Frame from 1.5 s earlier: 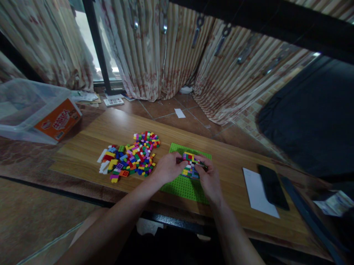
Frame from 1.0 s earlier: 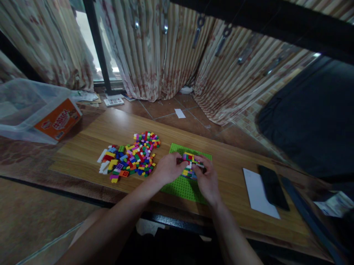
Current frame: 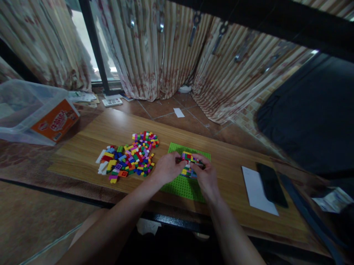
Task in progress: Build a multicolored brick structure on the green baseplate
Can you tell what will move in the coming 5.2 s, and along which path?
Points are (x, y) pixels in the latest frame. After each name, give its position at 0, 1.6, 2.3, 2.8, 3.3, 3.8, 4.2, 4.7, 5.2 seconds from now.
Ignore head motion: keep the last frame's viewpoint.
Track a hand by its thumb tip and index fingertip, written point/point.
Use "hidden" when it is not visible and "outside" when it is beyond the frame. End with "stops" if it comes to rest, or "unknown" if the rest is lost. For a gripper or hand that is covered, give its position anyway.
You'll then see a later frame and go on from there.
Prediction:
small lime green brick: hidden hidden hidden (193, 158) (191, 158) (200, 156) (203, 159) (197, 164) hidden
small magenta brick: hidden hidden (191, 158) (190, 156) (189, 156) (191, 157) (186, 151) (182, 148) (181, 148)
left hand: (185, 161)/(183, 164) (153, 137)/(151, 139) (192, 160)/(193, 157) (192, 162)/(192, 154) (194, 164)/(193, 160) (194, 162)/(193, 158) (189, 155)/(187, 150) (186, 152)/(183, 148) (186, 151)/(183, 148)

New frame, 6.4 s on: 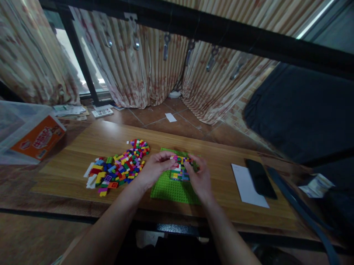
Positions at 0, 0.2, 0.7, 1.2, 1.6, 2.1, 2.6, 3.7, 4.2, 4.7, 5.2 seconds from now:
small green brick: (179, 159) (182, 161) (184, 162) (187, 169) (186, 170) hidden hidden hidden hidden hidden hidden
small magenta brick: (175, 158) (178, 161) (180, 162) hidden hidden hidden hidden (178, 161) (182, 162) (181, 163) (185, 164)
left hand: (179, 162)/(177, 159) (180, 164)/(179, 160) (182, 165)/(182, 163) (175, 158)/(173, 155) (176, 159)/(174, 156) (175, 159)/(174, 156) (175, 159)/(174, 156) (180, 164)/(181, 161) (180, 165)/(181, 162) (184, 167)/(181, 168) (183, 167)/(181, 168)
right hand: (186, 163)/(187, 157) (185, 163)/(183, 161) (184, 164)/(182, 166) (188, 169)/(188, 170) (188, 170)/(186, 171) (187, 169)/(185, 168) (189, 164)/(192, 160) (182, 166)/(179, 158) (183, 165)/(179, 162) (182, 165)/(180, 165) (185, 166)/(184, 165)

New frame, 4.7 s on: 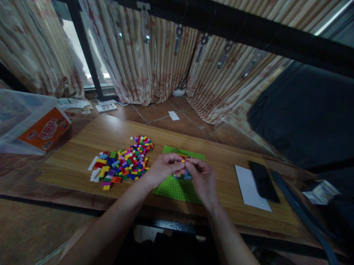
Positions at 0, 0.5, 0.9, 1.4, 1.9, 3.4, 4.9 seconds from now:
small magenta brick: (185, 160) (189, 162) (187, 168) (185, 168) hidden hidden hidden
small yellow brick: (183, 161) (183, 162) (169, 150) (170, 151) (170, 151) (171, 153) (175, 155)
left hand: (188, 165)/(185, 165) (187, 165)/(184, 165) (174, 151)/(170, 153) (176, 153)/(172, 154) (176, 153)/(171, 154) (178, 156)/(173, 156) (179, 157)/(176, 158)
right hand: (186, 162)/(184, 162) (189, 163)/(188, 163) (189, 168)/(186, 168) (185, 169)/(181, 170) (192, 166)/(189, 165) (194, 162)/(192, 156) unknown

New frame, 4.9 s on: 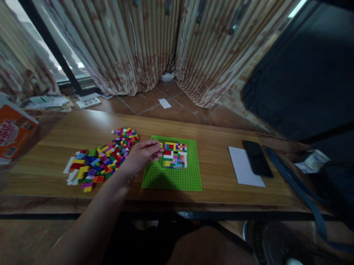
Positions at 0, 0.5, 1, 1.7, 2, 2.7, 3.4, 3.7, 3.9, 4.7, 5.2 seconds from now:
small yellow brick: (161, 145) (163, 146) (168, 150) (189, 153) (183, 155) hidden hidden hidden hidden hidden hidden
small pink brick: hidden hidden hidden hidden hidden hidden (168, 152) (170, 154) (170, 153) (181, 156) (178, 157)
left hand: (165, 146)/(163, 148) (164, 147)/(164, 147) (169, 151)/(169, 148) (170, 149)/(167, 154) (163, 143)/(162, 149) (159, 142)/(162, 145) (167, 151)/(169, 146) (170, 154)/(171, 147) (172, 155)/(171, 150) (163, 147)/(159, 147) (163, 148)/(159, 147)

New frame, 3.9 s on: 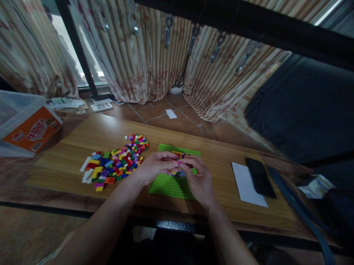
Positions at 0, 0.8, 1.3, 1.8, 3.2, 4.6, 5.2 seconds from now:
small pink brick: (179, 163) (188, 166) (185, 167) hidden hidden hidden hidden
small white brick: hidden hidden hidden hidden (179, 163) (190, 164) (187, 164)
left hand: (181, 164)/(180, 160) (173, 156)/(169, 155) (172, 157)/(169, 156) (174, 157)/(170, 157) (182, 165)/(181, 161) (173, 159)/(174, 158) (172, 160)/(173, 159)
right hand: (181, 164)/(178, 164) (191, 166)/(189, 167) (185, 166)/(185, 167) (183, 164)/(190, 164) (181, 166)/(176, 163) (188, 164)/(189, 163) (186, 163)/(189, 165)

